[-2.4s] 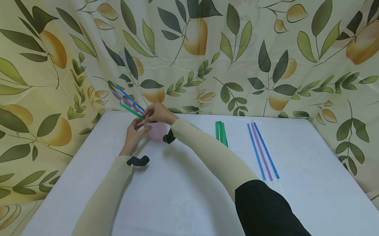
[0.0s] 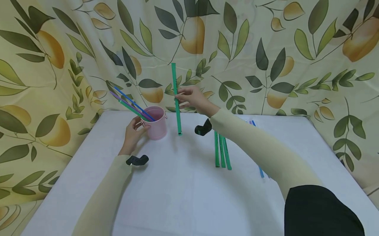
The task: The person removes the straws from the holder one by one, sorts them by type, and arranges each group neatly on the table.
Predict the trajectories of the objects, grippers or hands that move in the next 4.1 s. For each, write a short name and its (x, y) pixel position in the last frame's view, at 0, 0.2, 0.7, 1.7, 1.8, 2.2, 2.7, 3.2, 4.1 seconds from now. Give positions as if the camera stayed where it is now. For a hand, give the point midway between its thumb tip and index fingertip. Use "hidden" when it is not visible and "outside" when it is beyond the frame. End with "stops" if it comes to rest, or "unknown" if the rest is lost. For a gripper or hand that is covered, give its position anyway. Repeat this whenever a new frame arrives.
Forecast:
green wrapped straw: (176, 99) (185, 105) (208, 121) (233, 140) (233, 140) (232, 141) (231, 143) (229, 143) (220, 130)
right hand: (182, 96) (191, 102) (213, 117) (238, 134) (238, 135) (237, 136) (235, 137) (236, 137) (234, 125)

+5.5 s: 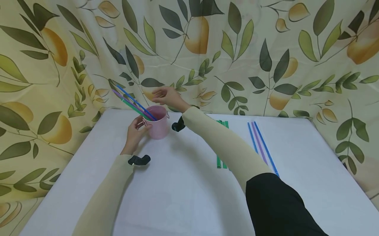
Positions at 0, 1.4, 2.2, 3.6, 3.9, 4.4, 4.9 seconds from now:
blue straw: (138, 104) (136, 103) (145, 88) (181, 101) (200, 114) (245, 126) (274, 139)
right hand: (159, 97) (144, 103) (150, 87) (185, 95) (203, 107) (248, 117) (277, 128)

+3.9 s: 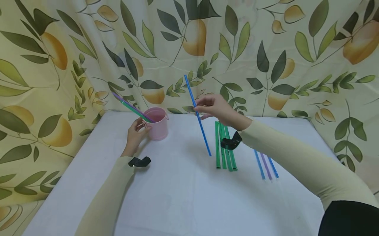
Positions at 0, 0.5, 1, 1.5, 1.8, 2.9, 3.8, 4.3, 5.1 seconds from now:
blue straw: (198, 115) (243, 126) (273, 139) (273, 147) (272, 148) stops
right hand: (201, 108) (246, 117) (275, 128) (275, 135) (274, 138) (273, 138) (274, 117) (247, 100) (182, 96)

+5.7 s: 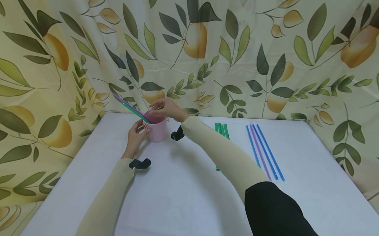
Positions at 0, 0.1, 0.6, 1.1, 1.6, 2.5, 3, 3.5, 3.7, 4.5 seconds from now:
green wrapped straw: (137, 113) (137, 113) (136, 113) (138, 113) (142, 109) (155, 82) (190, 97) (213, 122) (214, 130) (214, 143)
right hand: (157, 111) (153, 113) (147, 118) (148, 118) (148, 110) (161, 80) (195, 92) (218, 113) (220, 121) (220, 133)

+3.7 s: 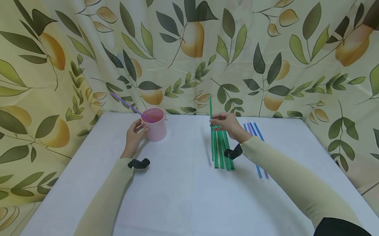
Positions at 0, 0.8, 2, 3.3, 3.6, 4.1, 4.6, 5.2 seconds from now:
green wrapped straw: (212, 128) (212, 142) (210, 144) stops
right hand: (217, 119) (218, 131) (217, 133) (182, 103) (171, 98) (156, 93) (143, 101) (139, 111)

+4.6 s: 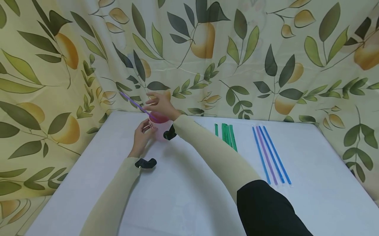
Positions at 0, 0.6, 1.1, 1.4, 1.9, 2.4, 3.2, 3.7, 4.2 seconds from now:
purple straw: (140, 108) (142, 111) (145, 105) (146, 90) (156, 82) (175, 76) (198, 108) (212, 120) (235, 127)
right hand: (152, 101) (147, 111) (149, 104) (151, 90) (160, 80) (179, 77) (202, 102) (216, 113) (238, 117)

